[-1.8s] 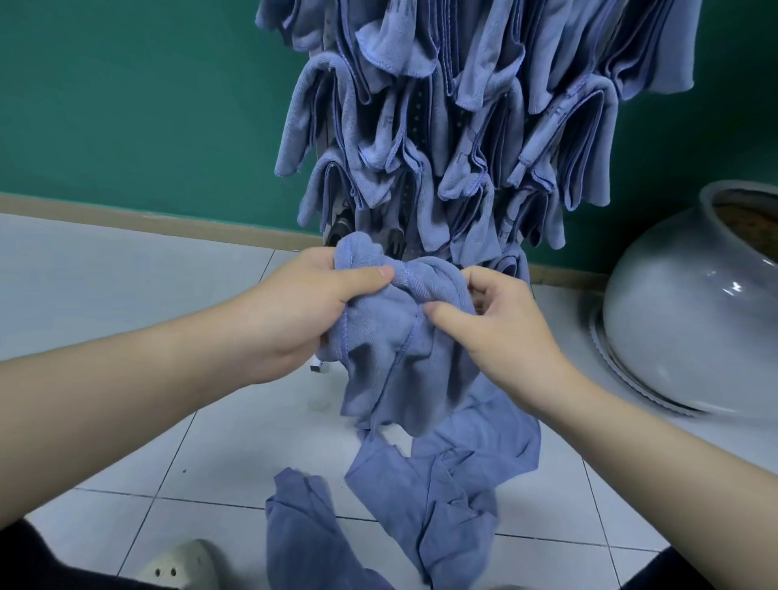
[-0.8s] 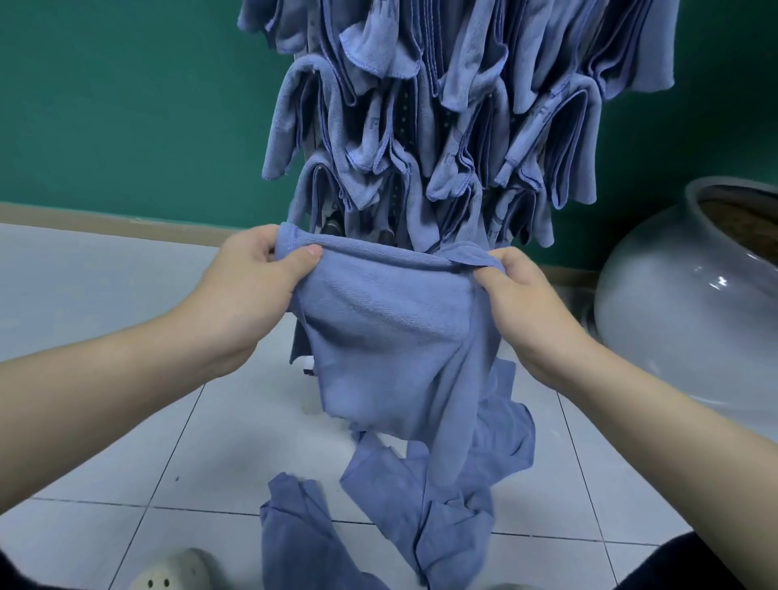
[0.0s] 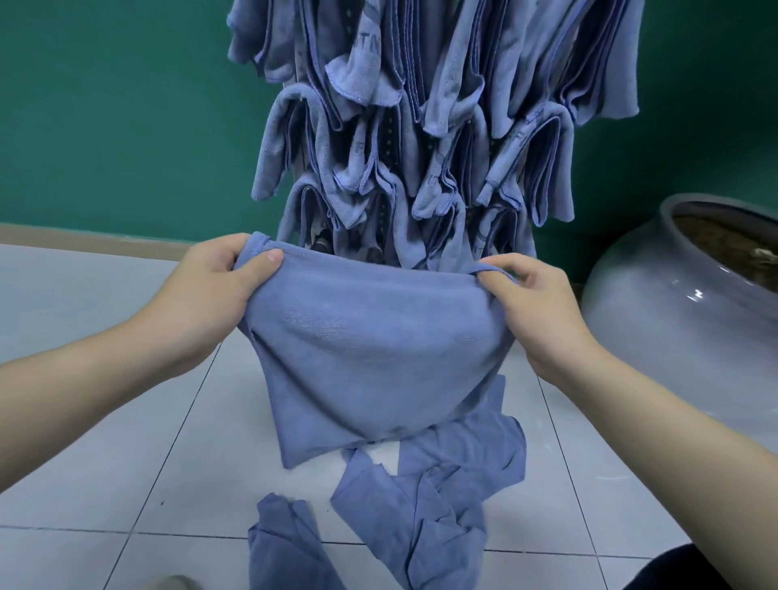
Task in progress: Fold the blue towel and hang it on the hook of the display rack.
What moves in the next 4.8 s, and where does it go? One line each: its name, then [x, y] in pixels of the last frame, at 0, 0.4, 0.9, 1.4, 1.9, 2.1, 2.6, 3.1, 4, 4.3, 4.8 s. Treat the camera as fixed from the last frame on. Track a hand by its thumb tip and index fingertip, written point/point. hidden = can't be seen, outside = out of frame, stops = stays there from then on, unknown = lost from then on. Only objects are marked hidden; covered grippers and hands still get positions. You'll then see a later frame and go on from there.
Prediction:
blue towel with printed lettering: [374, 347] [352, 329] [375, 353] [382, 336] [374, 326] [364, 307] [370, 289] [361, 317] [360, 388] [374, 370] [377, 347]
left hand: [277, 251]/[290, 268] [237, 224]/[251, 272] [260, 298]/[257, 294] [244, 273]/[263, 292] [237, 240]/[236, 265] [226, 213]/[215, 241] [223, 213]/[205, 201] [236, 248]/[225, 255] [367, 315]/[373, 316] [364, 329]/[412, 307] [362, 299]/[378, 306]
right hand: [477, 273]/[468, 269] [488, 277]/[474, 279] [491, 257]/[470, 270] [505, 248]/[480, 260] [511, 250]/[506, 259] [516, 241]/[507, 250] [511, 236]/[522, 236] [476, 276]/[473, 281] [387, 310]/[367, 314] [403, 294]/[383, 297] [441, 267]/[410, 282]

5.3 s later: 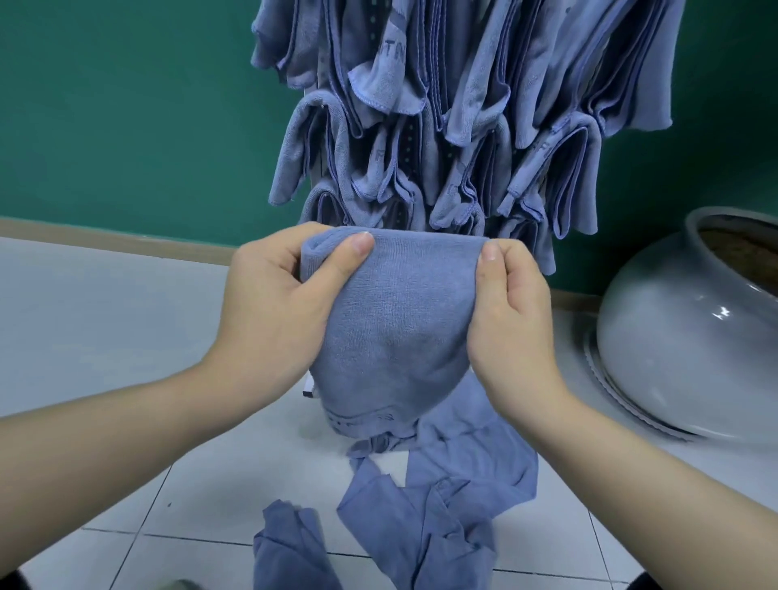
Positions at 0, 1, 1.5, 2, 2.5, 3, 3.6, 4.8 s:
blue towel with printed lettering: [395, 326] [406, 369] [371, 342] [394, 363] [390, 392] [434, 328] [516, 311] [357, 357]
left hand: [359, 237]/[369, 257] [393, 333]/[387, 311] [392, 292]/[355, 295] [400, 338]/[400, 310] [425, 361]/[433, 336] [456, 398]/[454, 365] [450, 448]/[447, 453] [374, 318]/[400, 301]
right hand: [485, 241]/[470, 278] [448, 283]/[427, 310] [407, 289]/[402, 326] [421, 306]/[395, 329] [419, 300]/[391, 290] [489, 207]/[444, 197] [613, 170]/[569, 171] [414, 374]/[415, 268]

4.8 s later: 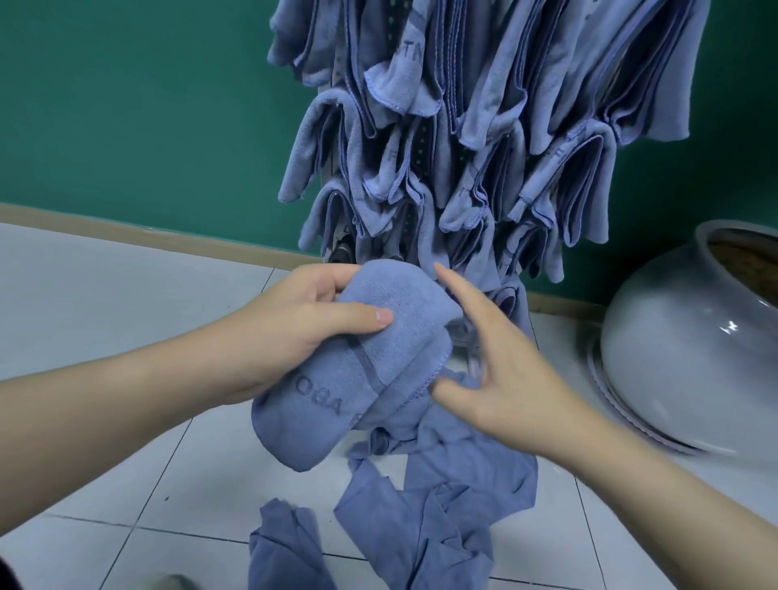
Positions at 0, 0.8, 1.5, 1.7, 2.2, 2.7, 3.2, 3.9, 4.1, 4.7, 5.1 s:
blue towel with printed lettering: [365, 359] [420, 346] [476, 323] [485, 303] [617, 26] outside outside outside outside outside outside
left hand: [384, 320]/[411, 304] [393, 332]/[405, 291] [492, 361]/[503, 301] [444, 323]/[500, 277] [543, 41]/outside outside outside outside outside [502, 49]/outside [351, 219]/[380, 160]
right hand: [422, 378]/[427, 271] [451, 333]/[425, 286] [492, 334]/[485, 351] [500, 307]/[467, 316] [671, 43]/outside outside outside outside outside outside [464, 160]/[481, 72]

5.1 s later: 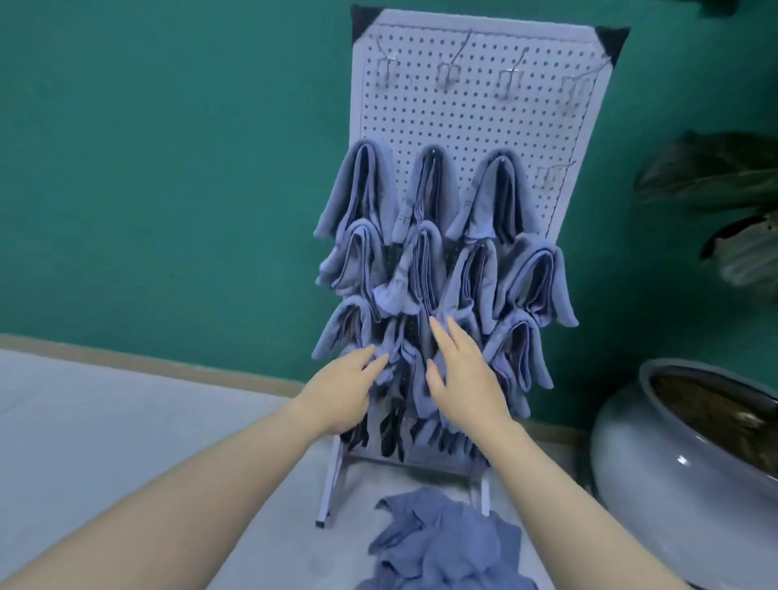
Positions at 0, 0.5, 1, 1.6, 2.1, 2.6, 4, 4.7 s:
blue towel: outside outside outside outside outside [360, 543] [354, 532] [415, 479]
left hand: [363, 386]/[382, 347] [306, 579]/[319, 520] outside outside [390, 455]/[382, 465] [370, 358]/[360, 370] [334, 433]/[324, 437] [393, 503]/[397, 519]
right hand: [429, 357]/[435, 311] [405, 561]/[411, 530] outside outside [402, 485]/[404, 514] [406, 464]/[432, 466] [403, 462]/[386, 469] [462, 405]/[444, 404]

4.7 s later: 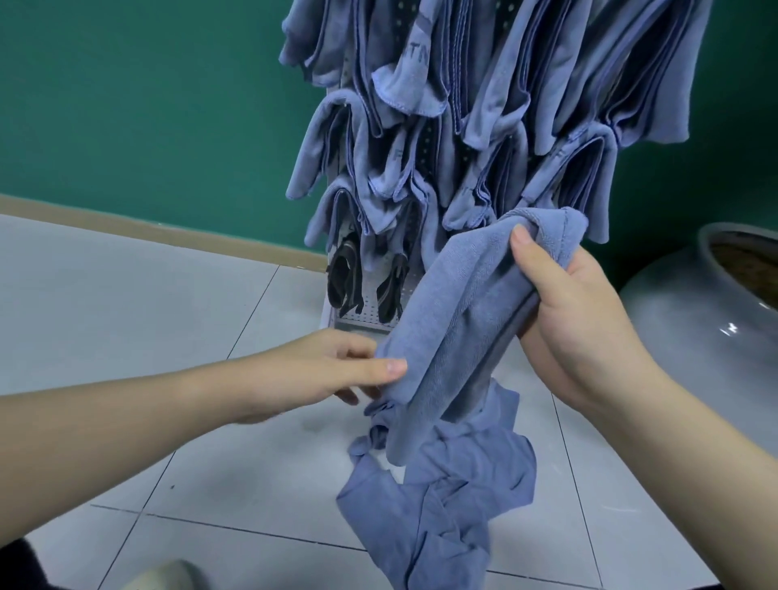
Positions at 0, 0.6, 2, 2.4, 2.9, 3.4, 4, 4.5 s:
blue towel: [468, 322] [467, 296] [372, 311] [392, 325] [409, 320] [407, 302] [407, 340] [392, 370]
left hand: [402, 365]/[404, 383] [399, 323]/[398, 322] [277, 225]/[297, 239] [306, 248]/[317, 247] [294, 229]/[283, 255] [299, 231]/[296, 238] [303, 278]/[298, 277] [335, 309]/[327, 325]
right hand: [517, 233]/[482, 237] [529, 215]/[497, 207] [504, 276]/[502, 284] [521, 269]/[509, 275] [543, 261]/[536, 269] [558, 244]/[548, 249] [532, 280]/[537, 266] [466, 321]/[460, 324]

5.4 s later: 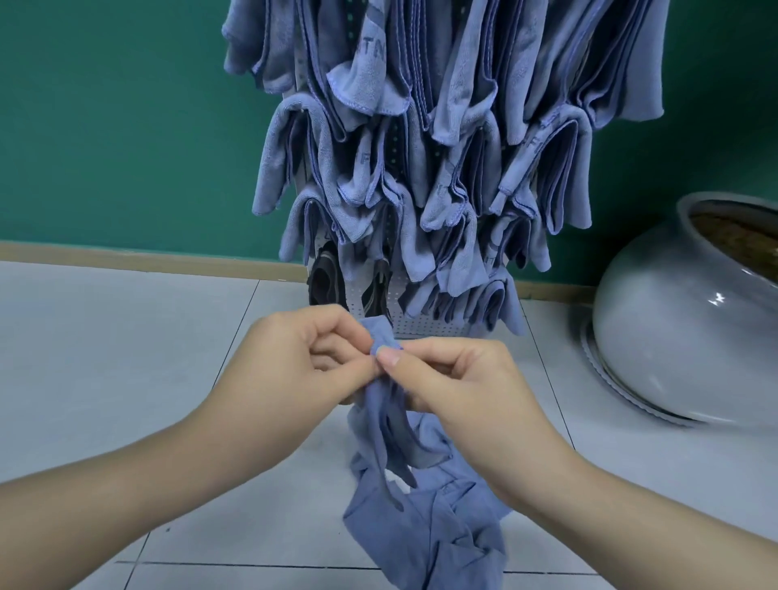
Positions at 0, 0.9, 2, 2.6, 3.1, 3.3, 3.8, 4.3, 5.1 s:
blue towel: [389, 408] [392, 406] [372, 370] [383, 357] [403, 390] [387, 377] [389, 372] [373, 367] [429, 330]
left hand: [369, 363]/[372, 363] [370, 379]/[371, 351] [327, 251]/[332, 272] [378, 310]/[356, 295] [355, 292]/[377, 295] [348, 290]/[372, 286] [387, 360]/[382, 306] [370, 315]/[360, 300] [415, 322]/[429, 292]
right hand: [388, 352]/[372, 356] [438, 330]/[450, 354] [453, 278]/[429, 305] [445, 282]/[410, 285] [447, 272]/[433, 298] [430, 308]/[408, 303] [420, 316]/[395, 324] [420, 302]/[404, 347] [451, 285]/[434, 329]

